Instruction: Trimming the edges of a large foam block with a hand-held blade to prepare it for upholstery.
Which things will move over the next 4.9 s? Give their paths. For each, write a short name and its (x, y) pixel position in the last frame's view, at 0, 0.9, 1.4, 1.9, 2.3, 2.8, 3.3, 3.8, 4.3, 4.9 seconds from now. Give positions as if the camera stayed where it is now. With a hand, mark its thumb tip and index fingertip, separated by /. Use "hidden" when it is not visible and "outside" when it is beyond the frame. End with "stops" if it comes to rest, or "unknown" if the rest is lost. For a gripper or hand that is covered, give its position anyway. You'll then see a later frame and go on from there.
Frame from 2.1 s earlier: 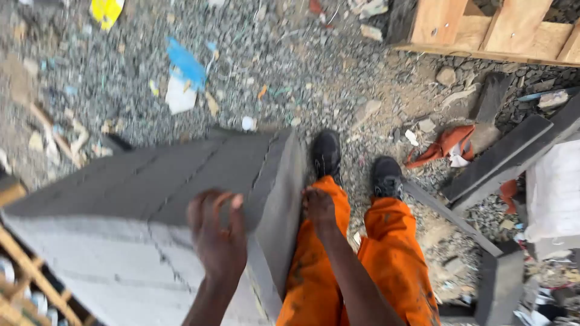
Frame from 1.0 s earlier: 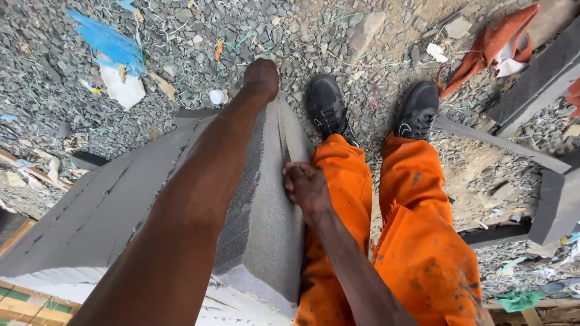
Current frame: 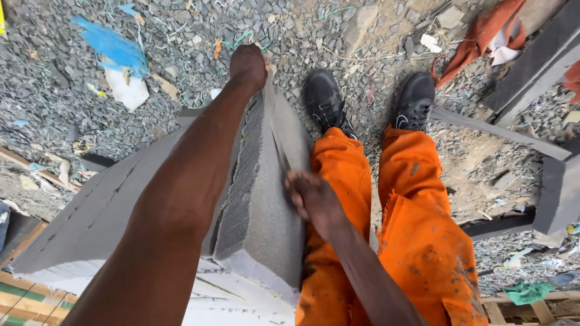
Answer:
long knife blade: (283, 158) (285, 208) (289, 255) (238, 246) (292, 204) (280, 238) (266, 236) (265, 259) (285, 279) (257, 190)
long gray foam strip: (269, 98) (258, 88) (249, 86) (231, 49) (210, 5) (210, 5) (210, 5) (210, 5) (210, 5) hidden
thin gray foam strip: hidden hidden hidden hidden hidden hidden (255, 201) (261, 207) (251, 208) (261, 226)
left hand: (261, 76)/(258, 65) (246, 29)/(248, 23) outside unknown
right hand: (296, 171)/(288, 188) (305, 233)/(314, 274) (315, 304)/outside (286, 286)/(288, 307) (330, 263)/(325, 287) (309, 291)/(318, 323) (303, 285)/(314, 311) (299, 313)/outside outside (313, 241)/(312, 253)

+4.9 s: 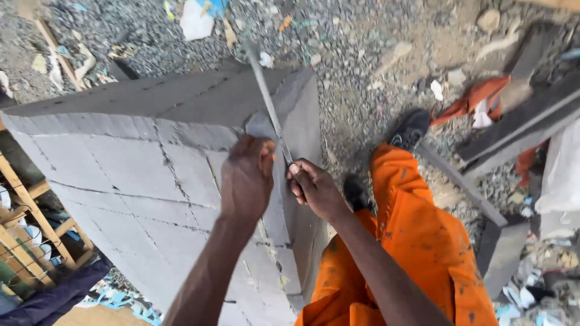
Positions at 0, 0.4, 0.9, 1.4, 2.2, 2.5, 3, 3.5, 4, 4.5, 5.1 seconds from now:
long knife blade: (270, 107) (269, 114) (287, 172) (290, 201) (285, 215) (271, 205) (267, 209) (299, 250) (306, 262) (310, 275) (297, 263)
thin gray foam strip: (263, 131) (275, 137) (267, 144) (273, 160) (277, 216) (279, 240) hidden hidden hidden hidden hidden
short gray foam strip: hidden hidden hidden hidden hidden hidden hidden (279, 220) (273, 208) (284, 211) (304, 218)
left hand: (269, 153)/(271, 146) (265, 138)/(266, 135) (256, 130)/(266, 133) (255, 133)/(272, 134) unknown
right hand: (294, 168)/(288, 180) (298, 170)/(292, 181) (299, 190)/(294, 192) (311, 227)/(309, 215) (314, 238)/(315, 238) (301, 229)/(298, 221) (308, 243)/(307, 241) (315, 266)/(315, 263) (325, 279)/(325, 278) (328, 288)/(332, 295) (310, 272)/(307, 271)

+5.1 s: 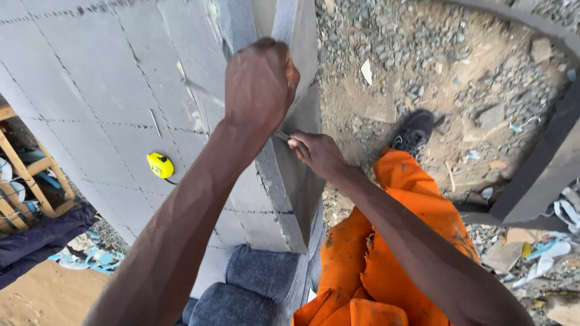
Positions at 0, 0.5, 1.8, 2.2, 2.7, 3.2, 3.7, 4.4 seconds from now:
long knife blade: (279, 135) (292, 150) (286, 177) (297, 192) (302, 201) (312, 215) (312, 216) (316, 220)
short gray foam strip: (285, 23) (334, 100) (339, 146) stops
short gray foam strip: hidden hidden (263, 146) (276, 162) (287, 165) (342, 151) stops
left hand: (275, 70)/(284, 77) (304, 121)/(286, 123) (267, 173)/(272, 185) (273, 176)/(273, 190) (290, 173)/(291, 187) (294, 205)/(295, 206) (292, 204)/(292, 209) (308, 206)/(299, 217)
right hand: (298, 149)/(293, 148) (308, 163)/(304, 164) (301, 185)/(297, 188) (309, 199)/(304, 199) (319, 211)/(317, 209) (326, 223)/(329, 229) (330, 221)/(328, 224) (336, 225)/(333, 226)

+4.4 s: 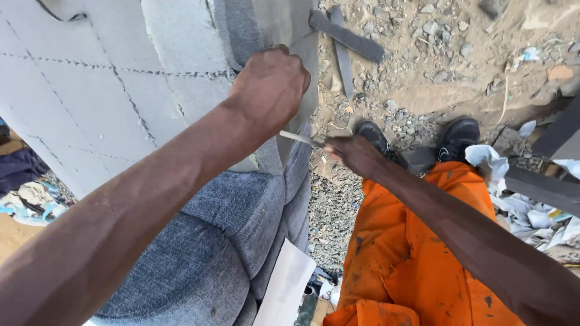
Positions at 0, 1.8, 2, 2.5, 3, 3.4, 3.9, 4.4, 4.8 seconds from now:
long knife blade: (300, 139) hidden hidden (506, 141) (458, 109) (380, 109) (281, 134) (278, 152) (266, 147)
short dark gray foam strip: (272, 140) (354, 62) (375, 77) (404, 48) stops
gray foam wedge offcut: hidden hidden hidden hidden hidden hidden hidden (304, 142) (311, 160)
left hand: (286, 79)/(271, 99) (328, 110)/(332, 109) (342, 128)/(357, 115) (354, 226)/(342, 212) (306, 197)/(310, 189) (310, 151)/(313, 143) (306, 152)/(303, 147) (275, 134)/(276, 133) (289, 163)/(274, 162)
right hand: (327, 147)/(323, 149) (351, 176)/(336, 169) (384, 182)/(374, 177) outside/(558, 182) (531, 158)/(524, 160) (483, 62)/(453, 56) (277, 106)/(270, 107) (264, 122)/(255, 107) (244, 132)/(237, 109)

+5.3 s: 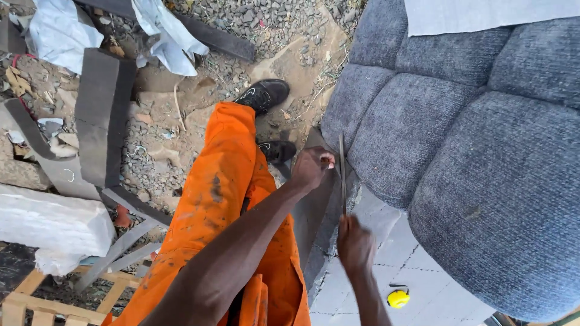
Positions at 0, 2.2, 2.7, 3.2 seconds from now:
long knife blade: (343, 177) hidden hidden (153, 272)
gray foam wedge offcut: (317, 143) (294, 137) hidden hidden
left hand: (334, 158)/(336, 162) (261, 131)/(252, 91) (320, 216)/(314, 213) (323, 230)/(321, 223)

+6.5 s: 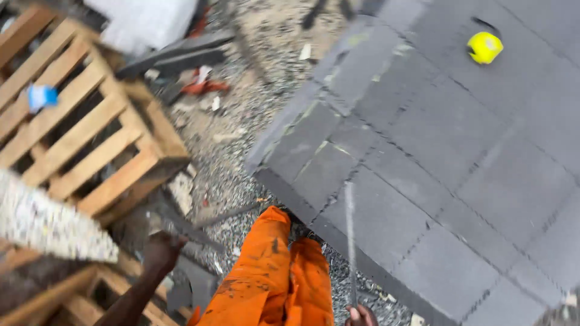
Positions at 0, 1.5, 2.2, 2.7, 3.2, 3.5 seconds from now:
long knife blade: (351, 240) (294, 200) (288, 204) (314, 219) (296, 224) (331, 234)
thin gray foam strip: (192, 232) (238, 243) stops
thin gray foam sliver: hidden (268, 190) (267, 210) hidden hidden hidden
left hand: (190, 237)/(172, 249) (255, 183)/(255, 184) (239, 205)/(239, 204) (242, 225)/(245, 222) (247, 241)/(237, 242) (283, 252)/(282, 252)
right hand: (351, 302)/(345, 305) (320, 226)/(327, 226) (327, 225)/(329, 220) (359, 242)/(362, 235) (306, 234)/(308, 229) (377, 258)/(384, 257)

